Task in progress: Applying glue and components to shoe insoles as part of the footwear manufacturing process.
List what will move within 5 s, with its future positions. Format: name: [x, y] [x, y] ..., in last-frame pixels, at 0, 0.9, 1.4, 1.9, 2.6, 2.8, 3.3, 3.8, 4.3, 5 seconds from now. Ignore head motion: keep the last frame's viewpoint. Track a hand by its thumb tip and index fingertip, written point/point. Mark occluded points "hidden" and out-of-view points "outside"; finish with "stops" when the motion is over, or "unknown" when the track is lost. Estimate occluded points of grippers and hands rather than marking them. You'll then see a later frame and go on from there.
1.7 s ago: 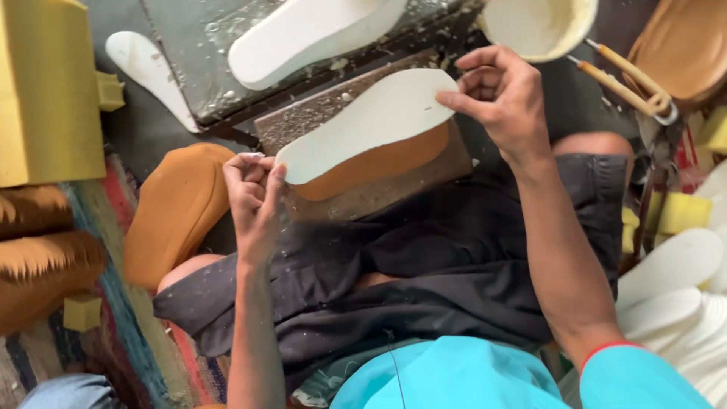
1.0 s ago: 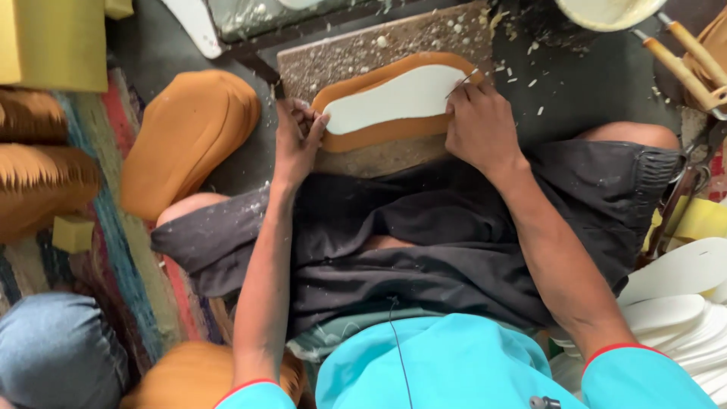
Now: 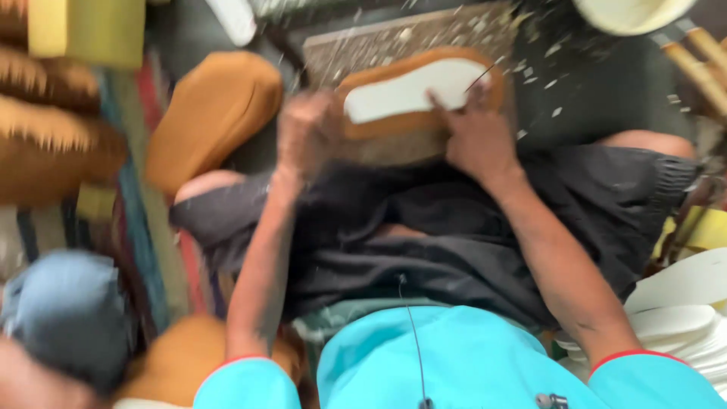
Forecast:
tan sole-shaped sheet: [211, 120] [218, 129] [278, 152] [373, 181] [421, 69] [409, 73] [408, 77] [441, 73] stops
yellow glue sponge: hidden hidden hidden hidden hidden hidden hidden hidden [692, 13] outside
left hand: [328, 117]/[331, 100] [222, 127]/[221, 111] [308, 143]/[288, 129] [365, 195]/[385, 145] [315, 99]/[310, 74] [328, 95]/[319, 81] [319, 90]/[307, 79] outside outside [298, 34]/outside
right hand: [454, 138]/[426, 93] [414, 138]/[433, 145] [413, 155]/[429, 159] [423, 165]/[427, 140] [493, 62]/[501, 47] [471, 74]/[484, 63] [473, 77]/[494, 63] unknown

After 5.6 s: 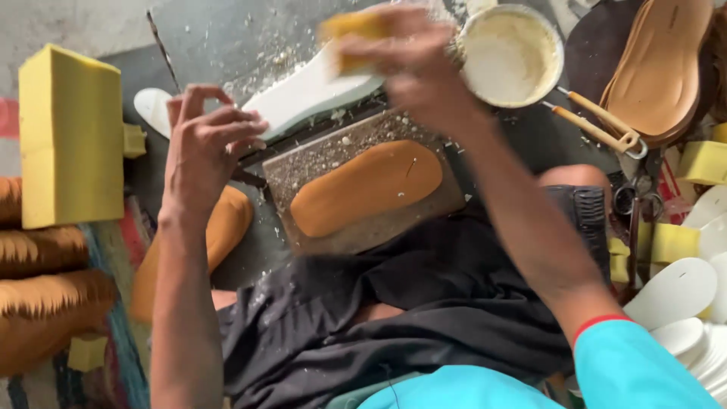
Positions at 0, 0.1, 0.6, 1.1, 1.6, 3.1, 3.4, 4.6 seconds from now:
white insole: [309, 89] [309, 89] [309, 89] [309, 89] [309, 89] [370, 166] [360, 178] [368, 192]
yellow glue sponge: [354, 40] [313, 69] [334, 17] [318, 52] [300, 88] [357, 60] stops
left hand: [258, 140]/[262, 121] [249, 142]/[261, 122] [256, 148]/[262, 125] [400, 5]/outside [254, 151]/[253, 122] [287, 209]/[253, 184] [279, 219]/[251, 194] [314, 216]/[292, 201]
right hand: [391, 60]/[353, 39] [354, 66]/[312, 63] [362, 45]/[332, 28] [290, 148]/[289, 123] [334, 118]/[304, 81] [446, 139]/[457, 115] [427, 153]/[438, 126] [418, 210]/[390, 180]

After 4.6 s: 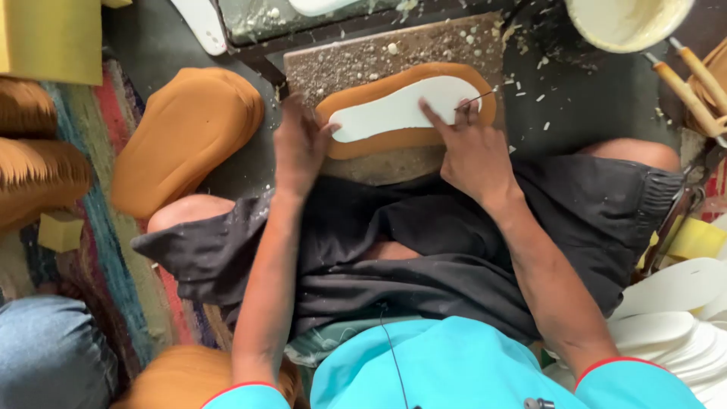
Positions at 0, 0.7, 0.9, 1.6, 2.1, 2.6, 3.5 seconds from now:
tan sole-shaped sheet: [185, 139] [185, 139] [185, 139] [368, 170] [431, 74] [432, 64] [406, 98]
left hand: [334, 123]/[312, 98] [307, 107]/[299, 82] [175, 79]/[144, 58] [330, 168]/[345, 144] [321, 112]/[312, 85] [306, 111]/[298, 85] [321, 115]/[295, 93]
right hand: [454, 144]/[433, 101] [495, 103]/[511, 101] [556, 74]/[566, 88] [417, 167]/[450, 111] [509, 71]/[509, 59] [508, 69]/[514, 51] [464, 93]/[476, 87]

